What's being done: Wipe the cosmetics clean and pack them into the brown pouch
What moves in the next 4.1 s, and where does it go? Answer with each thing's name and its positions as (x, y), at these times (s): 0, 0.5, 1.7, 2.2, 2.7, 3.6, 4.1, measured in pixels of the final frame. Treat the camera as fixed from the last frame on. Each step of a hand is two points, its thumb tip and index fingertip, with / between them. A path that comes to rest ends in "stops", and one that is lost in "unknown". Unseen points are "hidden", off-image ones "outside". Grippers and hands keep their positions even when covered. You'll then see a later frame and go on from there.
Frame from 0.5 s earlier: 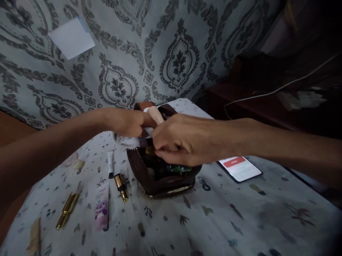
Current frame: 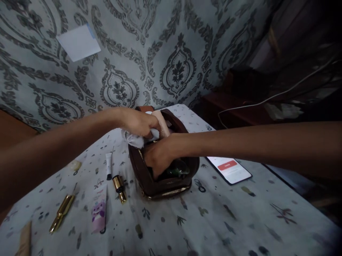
left hand: (150, 139)/(160, 141) (151, 140)/(161, 142) (151, 140)/(162, 141) (152, 139)/(164, 141) (150, 133)/(159, 134) (151, 130)/(158, 130) (150, 131)/(158, 131)
right hand: (154, 180)/(156, 175) (150, 176)/(150, 170) (152, 162)/(155, 170) unknown

